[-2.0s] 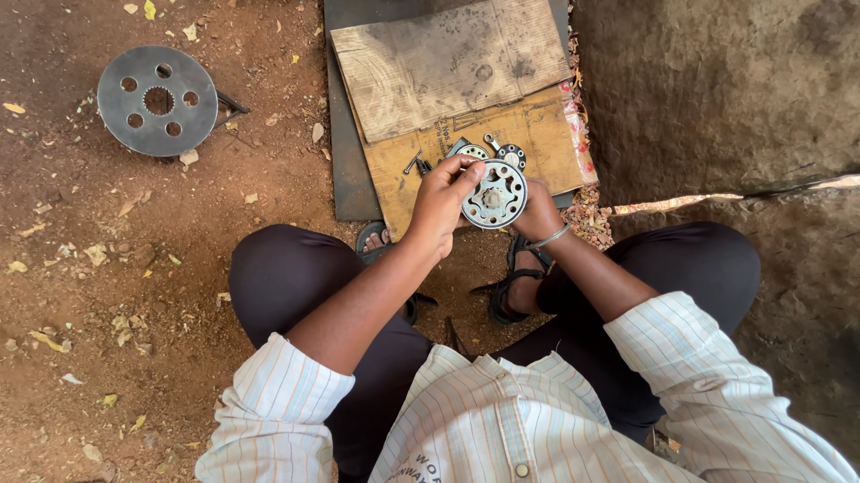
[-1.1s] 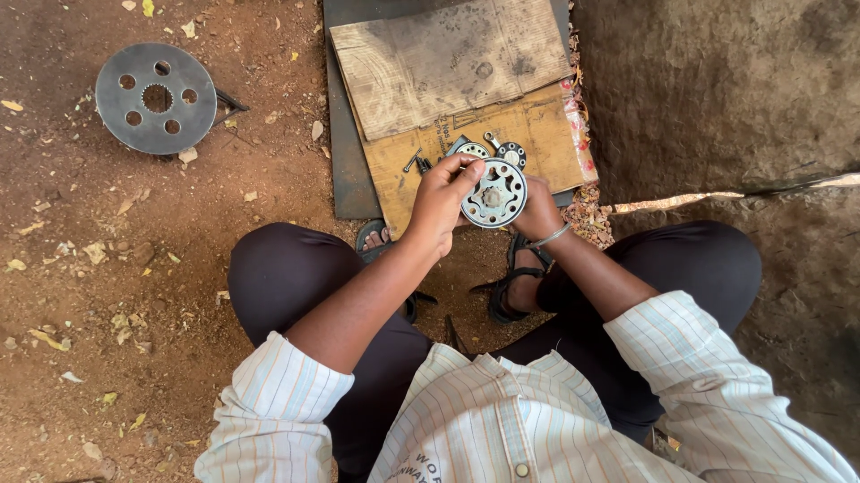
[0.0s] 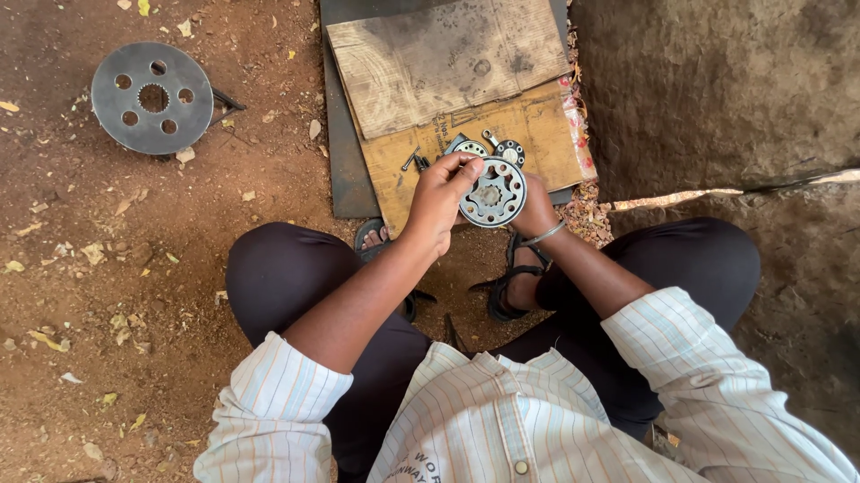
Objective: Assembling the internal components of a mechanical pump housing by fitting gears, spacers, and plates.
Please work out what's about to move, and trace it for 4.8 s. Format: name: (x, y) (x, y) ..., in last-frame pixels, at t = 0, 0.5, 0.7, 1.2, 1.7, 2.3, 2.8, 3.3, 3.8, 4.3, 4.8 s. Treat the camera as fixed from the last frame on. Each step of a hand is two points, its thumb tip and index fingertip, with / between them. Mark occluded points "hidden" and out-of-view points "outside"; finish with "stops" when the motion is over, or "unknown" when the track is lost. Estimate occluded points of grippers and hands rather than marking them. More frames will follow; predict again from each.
lobed outer metal ring with bolt holes: (492, 192) (486, 187) (487, 186) (479, 185) (475, 186) (475, 186) (478, 193) (473, 189) (478, 197) (468, 185) (472, 191)
star-shaped inner gear: (490, 196) (484, 189) (488, 184) (478, 186) (473, 189) (469, 188) (474, 193) (469, 191) (475, 198) hidden hidden
short splined metal shaft: (490, 195) (484, 189) (490, 181) (478, 186) (472, 189) (468, 187) hidden hidden hidden hidden (483, 176)
left hand: (478, 163)/(483, 169) (472, 156)/(477, 164) (473, 157)/(479, 167) (465, 158)/(472, 156) (455, 153)/(474, 156) (454, 143)/(476, 149) (457, 150)/(478, 159) (452, 152)/(471, 158) (460, 159)/(478, 166) (440, 156)/(474, 150) (440, 149)/(486, 136)
right hand: (486, 200)/(486, 175) (486, 202)/(485, 185) (487, 202)/(487, 179) (486, 205)/(485, 188) (493, 205)/(485, 181) (491, 205)/(484, 190) (521, 166)/(470, 178) (503, 169)/(468, 176) (498, 171)/(473, 174) (470, 202)/(484, 174) (481, 219)/(491, 155)

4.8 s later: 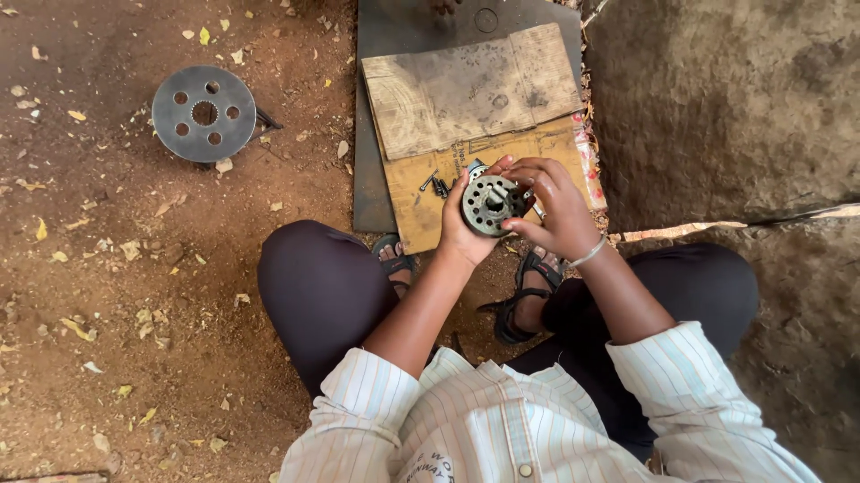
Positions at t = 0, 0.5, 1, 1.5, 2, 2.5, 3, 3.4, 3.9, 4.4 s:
lobed outer metal ring with bolt holes: (489, 208) (495, 213) (499, 214) (510, 198) (545, 176) (547, 184) (546, 186) (532, 185) (496, 205) (497, 202)
star-shaped inner gear: hidden hidden hidden hidden hidden (546, 184) (544, 187) (533, 191) (518, 197) (502, 202)
round perforated spacer plate: (492, 205) (500, 212) (503, 213) (506, 198) (538, 178) (534, 181) (530, 185) (527, 187) (503, 203) (549, 164)
short splined metal shaft: (500, 195) (512, 214) (511, 207) (511, 200) (510, 192) (494, 181) (480, 172) (497, 213) hidden hidden
left hand: (462, 167)/(505, 159) (470, 172)/(516, 169) (481, 180)/(503, 180) (484, 186)/(503, 184) (500, 195)/(501, 190) (468, 183)/(479, 180) (477, 185)/(484, 175) (491, 179)/(497, 192) (464, 170)/(505, 176) (470, 165)/(505, 171)
right hand: (499, 232)/(511, 174) (499, 257)/(495, 175) (495, 246)/(500, 178) (499, 236)/(518, 154) (561, 170)/(542, 152) (579, 162)/(531, 164) (586, 165)/(531, 169) (563, 173)/(527, 157) (484, 239)/(505, 165) (530, 194)/(545, 135)

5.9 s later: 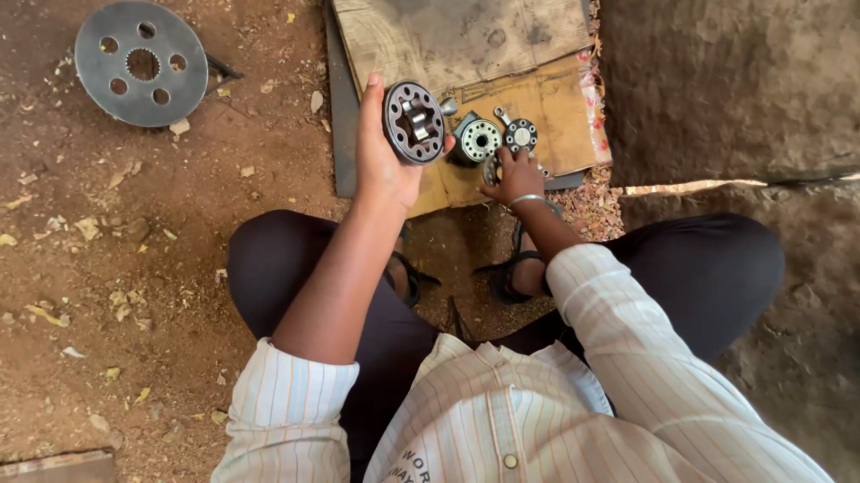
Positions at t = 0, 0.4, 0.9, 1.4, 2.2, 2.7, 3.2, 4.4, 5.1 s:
lobed outer metal ring with bolt holes: (414, 123) (411, 124) (421, 131) (444, 138) (461, 157) (460, 158) stops
star-shaped inner gear: (418, 123) (415, 125) (423, 132) (446, 139) hidden hidden hidden hidden hidden
round perforated spacer plate: (492, 172) (483, 144) (478, 146) (487, 142) stops
left hand: (370, 80)/(414, 88) (370, 83)/(412, 91) (383, 86)/(421, 97) (410, 94)/(446, 104) (439, 108)/(473, 121) (439, 108)/(460, 130) (445, 111)/(460, 135) stops
right hand: (480, 192)/(501, 152) (493, 135)/(482, 129) (486, 151)/(503, 135) (465, 150)/(468, 134) (448, 202)/(460, 174) (455, 191)/(461, 180) (459, 193)/(465, 186) stops

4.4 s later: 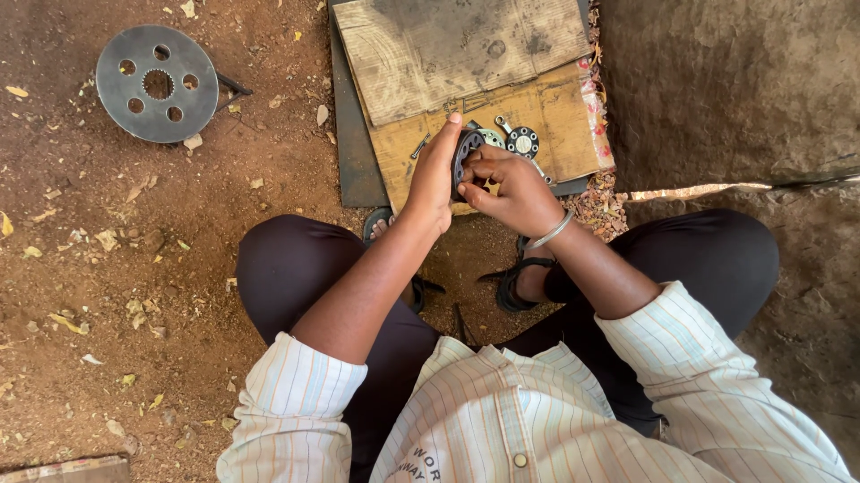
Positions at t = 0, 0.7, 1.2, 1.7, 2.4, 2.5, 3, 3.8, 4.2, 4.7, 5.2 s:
lobed outer metal ring with bolt holes: (466, 164) (466, 164) (465, 165) (465, 164) (466, 170) (465, 170) (498, 142) (508, 160) (514, 164) (535, 140) (553, 123)
star-shaped inner gear: hidden hidden hidden hidden hidden hidden (457, 159) (477, 138) (491, 123) (471, 164) (481, 151)
left hand: (452, 117)/(467, 139) (452, 117)/(467, 140) (453, 118)/(469, 137) (452, 120)/(468, 137) (449, 129)/(466, 145) (449, 129)/(465, 146) (452, 124)/(465, 139) (482, 137)/(489, 150) (494, 145)/(486, 151) (461, 132)/(484, 142) (471, 155)/(491, 126)
right hand: (464, 193)/(469, 187) (468, 191)/(474, 184) (461, 186)/(470, 184) (453, 196)/(471, 184) (455, 194)/(466, 187) (454, 194)/(466, 186) (514, 137)/(510, 155) (550, 152)/(535, 143) (553, 155)/(538, 147) (572, 131)/(559, 127) (591, 119)/(587, 113)

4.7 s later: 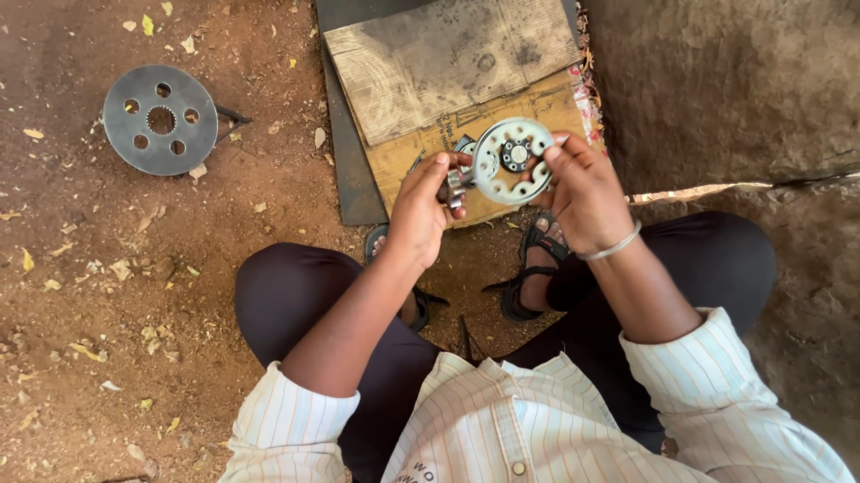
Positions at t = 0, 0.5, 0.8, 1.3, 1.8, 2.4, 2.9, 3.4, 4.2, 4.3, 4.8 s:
lobed outer metal ring with bolt holes: (515, 161) (534, 141) (524, 150) (536, 139) (529, 144) (507, 160) (457, 185) (389, 136) (399, 140) (399, 144) (409, 155)
star-shaped inner gear: (454, 186) (464, 174) (459, 173) (435, 167) (435, 166) (457, 178) (428, 159) (393, 136) (401, 141) (401, 145) (412, 154)
round perforated spacer plate: (475, 162) (475, 162) (475, 162) (475, 162) (475, 162) (475, 162) (475, 162) (475, 162) (455, 143) (456, 143) (439, 149)
left hand: (442, 157)/(466, 165) (454, 178)/(471, 150) (452, 173)/(463, 149) (431, 165)/(442, 145) (429, 155)/(440, 141) (457, 160)/(461, 155) (425, 146)/(465, 154) (345, 96)/(394, 102) (367, 102)/(405, 108) (367, 107)/(404, 111) (377, 117)/(410, 124)
right hand: (550, 151)/(538, 147) (572, 136)/(568, 130) (561, 139)/(551, 136) (567, 136)/(570, 132) (564, 137)/(565, 134) (536, 154)/(540, 149) (459, 210)/(473, 184) (483, 148)/(501, 111) (467, 174)/(472, 128) (463, 168)/(474, 122) (453, 168)/(461, 91)

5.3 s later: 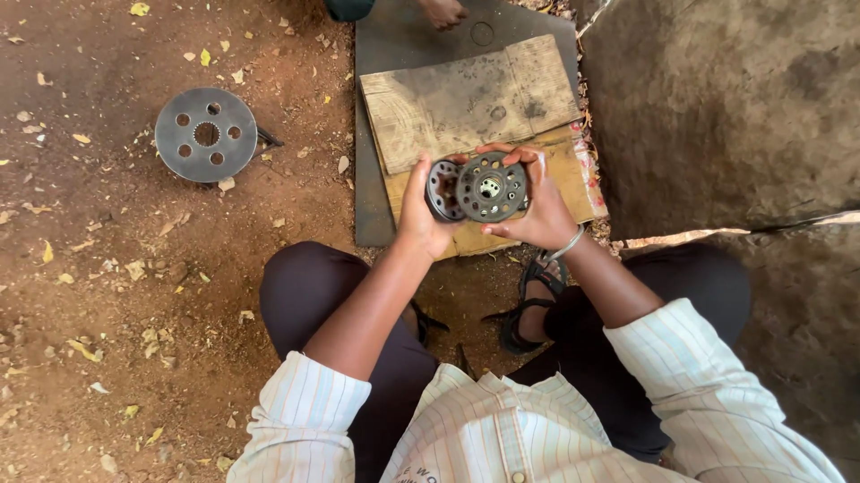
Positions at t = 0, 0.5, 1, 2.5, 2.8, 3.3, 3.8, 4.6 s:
lobed outer metal ring with bolt holes: (450, 190) (459, 195) (464, 200) (468, 209) (468, 210) (466, 212) (466, 214) (462, 206)
left hand: (422, 155)/(459, 161) (430, 157)/(474, 158) (436, 161)/(480, 165) (445, 167)/(488, 174) (444, 169)/(488, 175) (444, 169)/(489, 177) (451, 173)/(487, 181) (444, 168)/(471, 182)
right hand: (478, 233)/(505, 164) (475, 235)/(489, 147) (473, 250)/(474, 152) (453, 256)/(481, 164) (451, 254)/(482, 165) (447, 256)/(478, 167) (445, 258)/(481, 167) (461, 238)/(468, 193)

